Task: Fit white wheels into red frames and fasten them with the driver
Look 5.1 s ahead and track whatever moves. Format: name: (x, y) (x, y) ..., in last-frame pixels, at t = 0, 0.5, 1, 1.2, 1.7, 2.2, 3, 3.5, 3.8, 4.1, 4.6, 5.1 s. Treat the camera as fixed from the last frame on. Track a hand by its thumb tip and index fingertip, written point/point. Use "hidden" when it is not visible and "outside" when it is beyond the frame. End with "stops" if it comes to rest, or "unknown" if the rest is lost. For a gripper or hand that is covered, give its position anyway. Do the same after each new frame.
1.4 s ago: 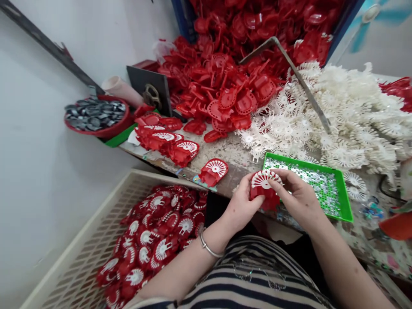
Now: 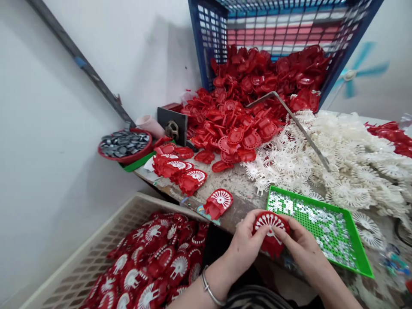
red plastic frame: (270, 233) (223, 200) (217, 198) (216, 197) stops
white spoked wheel: (270, 224) (224, 196) (219, 193) stops
red plastic frame: hidden (251, 140) (251, 140) (255, 139) (268, 202) (266, 226) (254, 225) (266, 228) (267, 227) (262, 222) (277, 234) (282, 235)
white spoked wheel: hidden hidden hidden hidden hidden hidden hidden (316, 219) (295, 227) (279, 227) (282, 219) (286, 226)
left hand: (269, 225)/(269, 214) (217, 190)/(221, 183) (211, 181)/(213, 178) (211, 180)/(212, 176) (259, 205)/(253, 179) (270, 220)/(267, 213) (260, 218)/(258, 211) (271, 221)/(267, 213) (276, 222)/(265, 211) (272, 217)/(261, 207) (286, 240)/(274, 215) (287, 243)/(279, 218)
right hand: (273, 225)/(270, 217) (269, 210)/(265, 208) (252, 139)/(256, 138) (258, 137)/(261, 140) (275, 192)/(270, 187) (347, 192)/(344, 185) (328, 175)/(334, 172) (310, 209)/(305, 209) (280, 221)/(285, 218) (279, 241)/(277, 225) (289, 219)/(284, 210) (291, 228)/(287, 219)

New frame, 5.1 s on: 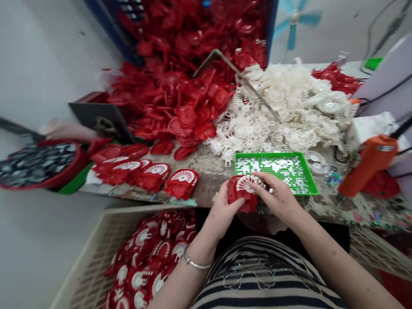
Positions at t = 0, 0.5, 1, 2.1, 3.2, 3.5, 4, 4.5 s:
red plastic frame: (243, 193) (239, 199) (240, 201) (244, 202) (237, 199) stops
white spoked wheel: (246, 184) (238, 189) (238, 192) (242, 195) (236, 189) (229, 187) (235, 189) (234, 189)
left hand: (248, 197)/(240, 180) (243, 206)/(239, 185) (244, 208)/(241, 187) (243, 198)/(242, 186) (224, 180)/(235, 183) (229, 187)/(231, 182) (222, 187)/(231, 186) (231, 191)/(230, 185)
right hand: (249, 184)/(247, 178) (241, 189)/(239, 180) (241, 191)/(239, 182) (246, 197)/(244, 192) (247, 180)/(238, 178) (245, 196)/(229, 189) (234, 206)/(237, 184) (235, 207)/(239, 185)

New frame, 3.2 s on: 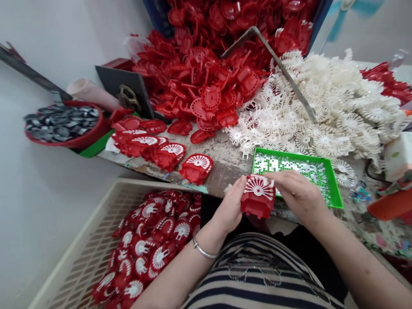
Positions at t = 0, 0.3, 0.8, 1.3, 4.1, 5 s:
red plastic frame: (258, 197) (254, 196) (256, 198) (255, 197) (250, 209) (252, 210)
white spoked wheel: (259, 186) (251, 182) (256, 186) (256, 186) (252, 198) (253, 199)
white wheel with prongs: hidden (256, 189) (256, 193) (256, 193) (250, 206) (252, 206)
orange electric driver: (393, 206) (393, 206) (393, 206) (393, 206) (409, 187) (345, 149)
left hand: (248, 175)/(257, 180) (253, 182)/(253, 178) (244, 181)/(252, 182) (254, 188)/(251, 180) (254, 199)/(249, 192) (255, 200)/(251, 193)
right hand: (274, 180)/(264, 176) (268, 196)/(253, 185) (254, 204)/(260, 181) (254, 205)/(262, 183) (360, 187)/(372, 188) (304, 154)/(310, 158)

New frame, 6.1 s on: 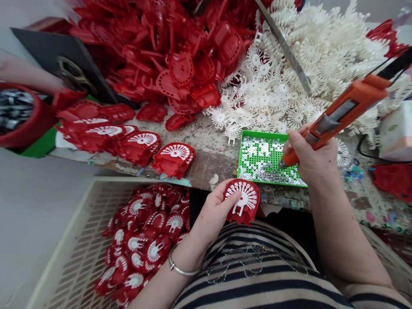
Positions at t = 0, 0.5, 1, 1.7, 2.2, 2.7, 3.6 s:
red plastic frame: (242, 201) (242, 203) (247, 203) (253, 213) stops
white spoked wheel: (243, 190) (243, 191) (247, 191) (252, 199) stops
white wheel with prongs: (242, 197) (242, 199) (246, 200) (251, 208) stops
orange electric driver: (335, 118) (333, 118) (340, 160) (316, 180) (309, 186) (305, 191) (297, 182)
left hand: (245, 190)/(242, 183) (244, 192)/(241, 184) (248, 193)/(245, 184) (253, 199)/(252, 194) (252, 198)/(252, 193) (252, 199)/(253, 193) (249, 199)/(252, 196)

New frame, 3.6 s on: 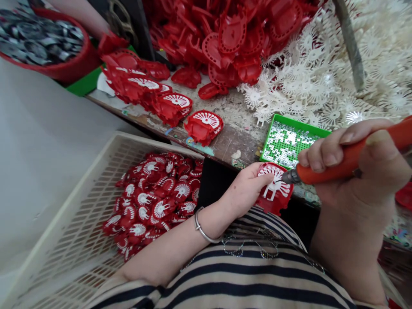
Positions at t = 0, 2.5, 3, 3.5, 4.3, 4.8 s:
red plastic frame: (203, 126) (206, 122) (249, 146) (283, 167) (237, 162) (237, 160)
white spoked wheel: (207, 119) (207, 118) (253, 140) (287, 161) (239, 156) (239, 153)
orange electric driver: (354, 154) hidden hidden (383, 191) stops
left hand: (276, 175)/(277, 174) (214, 128)/(196, 108) (257, 162)/(237, 129) (287, 188)/(272, 145) (235, 154)/(232, 142) (232, 151)/(234, 143)

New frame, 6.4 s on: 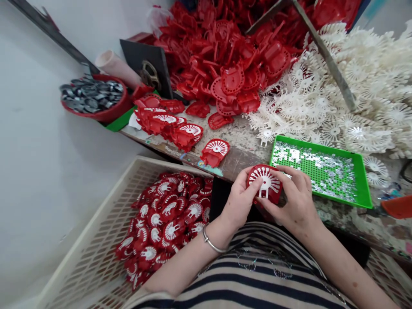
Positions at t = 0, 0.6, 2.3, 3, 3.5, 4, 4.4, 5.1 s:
red plastic frame: (264, 186) (263, 187) (274, 195) (279, 196) (283, 200) (282, 200) (282, 200) (284, 202)
white spoked wheel: (265, 176) (264, 177) (277, 184) (282, 185) (285, 189) (283, 188) (281, 188) (287, 190)
white wheel with prongs: (264, 182) (264, 184) (274, 190) (279, 192) (283, 196) stops
orange electric driver: (398, 207) (398, 207) hidden hidden (406, 208) (406, 208) (406, 208) outside
left hand: (263, 177)/(261, 169) (266, 179)/(261, 171) (277, 185)/(274, 177) (283, 186)/(278, 179) (288, 190)/(284, 182) (275, 175)/(283, 183) (292, 193)/(281, 185) (292, 194)/(282, 184)

